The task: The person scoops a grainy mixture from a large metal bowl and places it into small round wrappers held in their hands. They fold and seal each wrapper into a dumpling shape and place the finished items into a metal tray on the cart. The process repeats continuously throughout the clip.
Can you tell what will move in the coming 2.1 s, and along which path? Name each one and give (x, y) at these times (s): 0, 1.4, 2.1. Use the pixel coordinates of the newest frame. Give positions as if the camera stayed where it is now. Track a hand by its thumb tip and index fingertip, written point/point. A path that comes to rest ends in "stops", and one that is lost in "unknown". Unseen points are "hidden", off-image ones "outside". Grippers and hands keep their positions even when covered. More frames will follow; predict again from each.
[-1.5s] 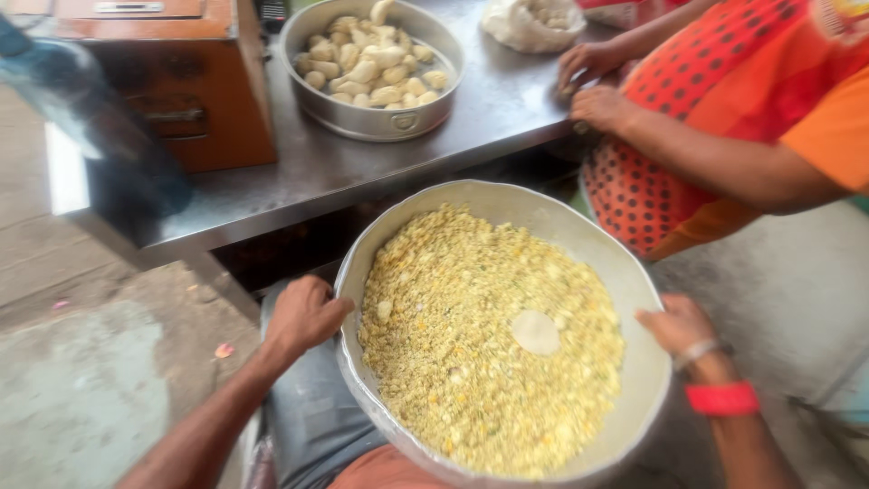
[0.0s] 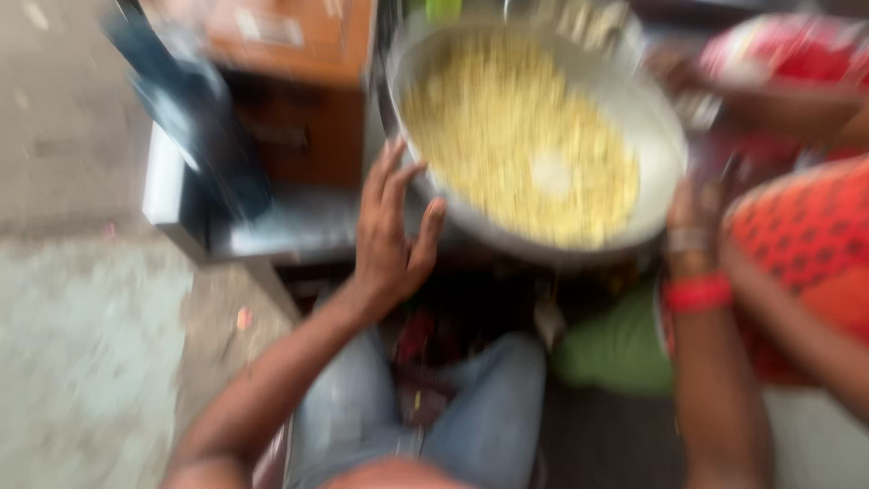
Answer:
large metal bowl of grainy mixture: (532, 141) (517, 123) (517, 123)
left hand: (441, 205)/(421, 166) (394, 188)/(377, 178) (551, 189)/(538, 172)
right hand: (686, 154)/(730, 136) (677, 216)/(673, 211) (675, 204)/(676, 189)

